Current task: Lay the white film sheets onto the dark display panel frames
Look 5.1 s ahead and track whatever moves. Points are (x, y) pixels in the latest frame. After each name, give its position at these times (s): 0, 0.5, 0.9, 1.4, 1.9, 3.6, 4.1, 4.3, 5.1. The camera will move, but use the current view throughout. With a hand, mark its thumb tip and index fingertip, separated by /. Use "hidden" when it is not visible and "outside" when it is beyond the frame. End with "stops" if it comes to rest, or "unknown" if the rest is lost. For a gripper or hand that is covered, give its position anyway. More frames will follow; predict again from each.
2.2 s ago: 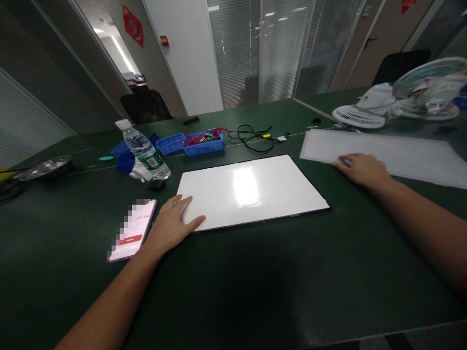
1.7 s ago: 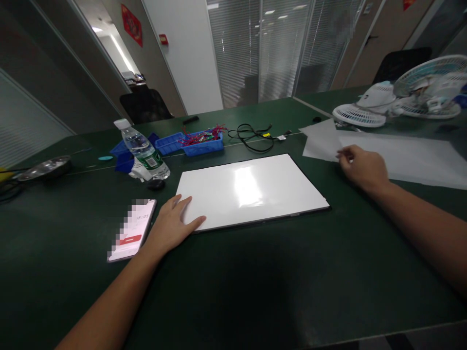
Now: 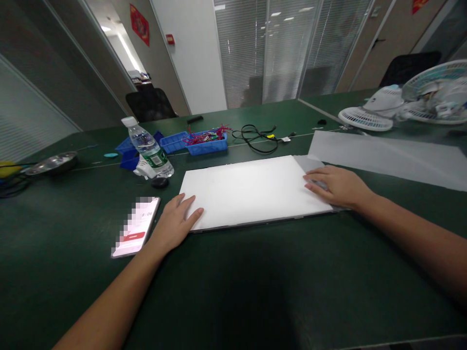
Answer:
translucent white film sheet: (264, 192) (258, 191) (252, 192) (249, 192) (249, 192) (249, 192) hidden hidden hidden
translucent white film sheet: (390, 158) (390, 158) (390, 158) (390, 158) (383, 160) (303, 177) (270, 189) (271, 189) (266, 191)
left hand: (201, 208)/(194, 198) (197, 212)/(195, 196) (197, 208)/(191, 199) (192, 210)/(190, 198) (192, 209)/(190, 198) stops
right hand: (307, 186)/(303, 182) (309, 182)/(303, 180) (307, 187)/(299, 187) (322, 171)/(316, 162) (341, 164)/(347, 159) (333, 167)/(338, 167) (319, 181)/(309, 178) (323, 172)/(317, 171) (322, 170)/(316, 171)

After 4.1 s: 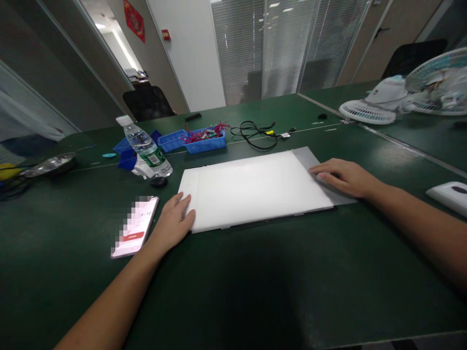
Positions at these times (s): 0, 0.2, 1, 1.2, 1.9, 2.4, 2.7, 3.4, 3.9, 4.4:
dark display panel frame: (248, 190) (248, 190) (248, 190) (248, 190) (248, 190) (248, 190) (248, 190) (248, 190) (250, 190) (259, 181)
translucent white film sheet: (269, 187) (270, 186) (266, 188) (261, 192) (252, 191) (250, 189) (250, 190) (250, 190) (250, 190) (259, 181)
left hand: (194, 210)/(189, 198) (194, 208)/(189, 198) (194, 209)/(189, 197) (192, 208)/(189, 196) (188, 207)/(188, 196) (189, 206)/(188, 197) (189, 206)/(189, 197) (191, 206)/(188, 198) (185, 204)/(175, 209) (183, 203)/(176, 209)
right hand: (319, 177)/(309, 174) (324, 168)/(317, 167) (322, 166)/(316, 166) (320, 168)/(312, 169) (313, 183)/(302, 177) (310, 185)/(300, 181) (312, 186)/(305, 183) (309, 217)/(289, 194) (307, 182)/(313, 170) (335, 157)/(324, 154)

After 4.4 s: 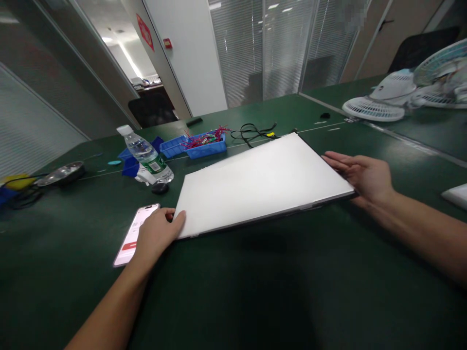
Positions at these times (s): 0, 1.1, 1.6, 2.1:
dark display panel frame: (259, 187) (287, 206) (355, 207) (354, 188)
translucent white film sheet: (259, 186) (255, 188) (333, 164) (333, 164)
left hand: (183, 210)/(177, 215) (217, 235)/(223, 233) (266, 183)/(268, 188) (292, 154)/(294, 153)
right hand: (338, 159)/(327, 156) (393, 213)/(387, 191) unknown

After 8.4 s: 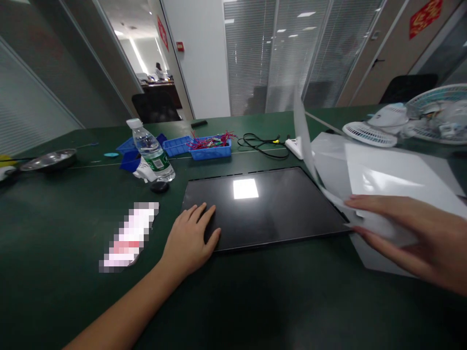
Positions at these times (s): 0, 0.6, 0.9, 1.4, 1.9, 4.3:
translucent white film sheet: (336, 153) (336, 153) (336, 153) (336, 153) (336, 153) (354, 157)
translucent white film sheet: (332, 185) (261, 213) (262, 208) (264, 208) (264, 206) (262, 205)
left hand: (217, 226)/(214, 207) (201, 217)/(194, 198) (199, 220)/(201, 207) (199, 215)/(199, 207) (201, 221)/(203, 209) (201, 221)/(205, 209)
right hand: (369, 240)/(353, 204) (321, 239)/(298, 227) (322, 229)/(303, 207) (316, 223)/(305, 210) (328, 188)/(326, 183) (365, 176)/(365, 159)

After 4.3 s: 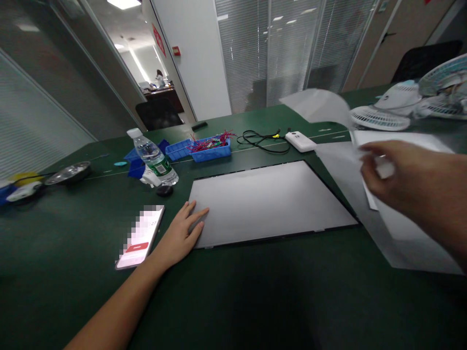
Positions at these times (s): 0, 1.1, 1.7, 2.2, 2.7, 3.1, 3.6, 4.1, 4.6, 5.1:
glossy white sheet: (405, 144) (405, 144) (405, 144) (405, 144) (416, 168) (422, 182) (274, 171) (283, 197) (271, 207) (268, 205)
translucent white film sheet: (354, 146) (261, 210) (262, 202) (263, 202) (263, 202) (263, 202) (263, 202) (263, 202) hidden hidden
left hand: (204, 222)/(207, 210) (198, 216)/(191, 200) (216, 246)/(211, 211) (217, 248)/(214, 215) (216, 246)/(209, 209) (217, 245)/(205, 206) (215, 244)/(203, 204) (216, 244)/(200, 203) (214, 236)/(195, 200) (209, 229)/(197, 201)
right hand: (365, 165)/(366, 147) (300, 233)/(286, 230) (297, 237)/(283, 228) (343, 175)/(356, 157) unknown

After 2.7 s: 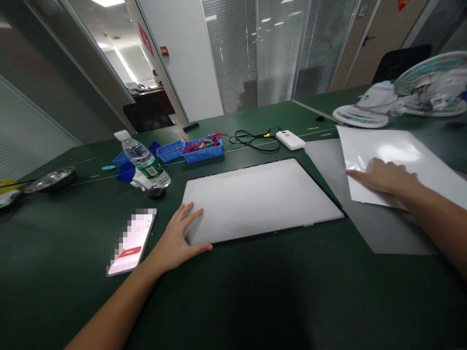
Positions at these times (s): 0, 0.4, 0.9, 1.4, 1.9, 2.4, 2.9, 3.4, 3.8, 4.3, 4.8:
glossy white sheet: (396, 172) (397, 174) (262, 169) (273, 193) (261, 203) (258, 202) (260, 200) (256, 199) stops
translucent white film sheet: (379, 217) (379, 217) (379, 217) (379, 217) (379, 217) (379, 217) (379, 217) (390, 197) (395, 187) (365, 152) (289, 196)
left hand: (211, 245)/(202, 210) (211, 244)/(198, 207) (210, 244)/(196, 205) (210, 244)/(193, 204) (208, 235)/(188, 201) (203, 229)/(190, 202) (198, 226)/(198, 207) (209, 237)/(196, 208) stops

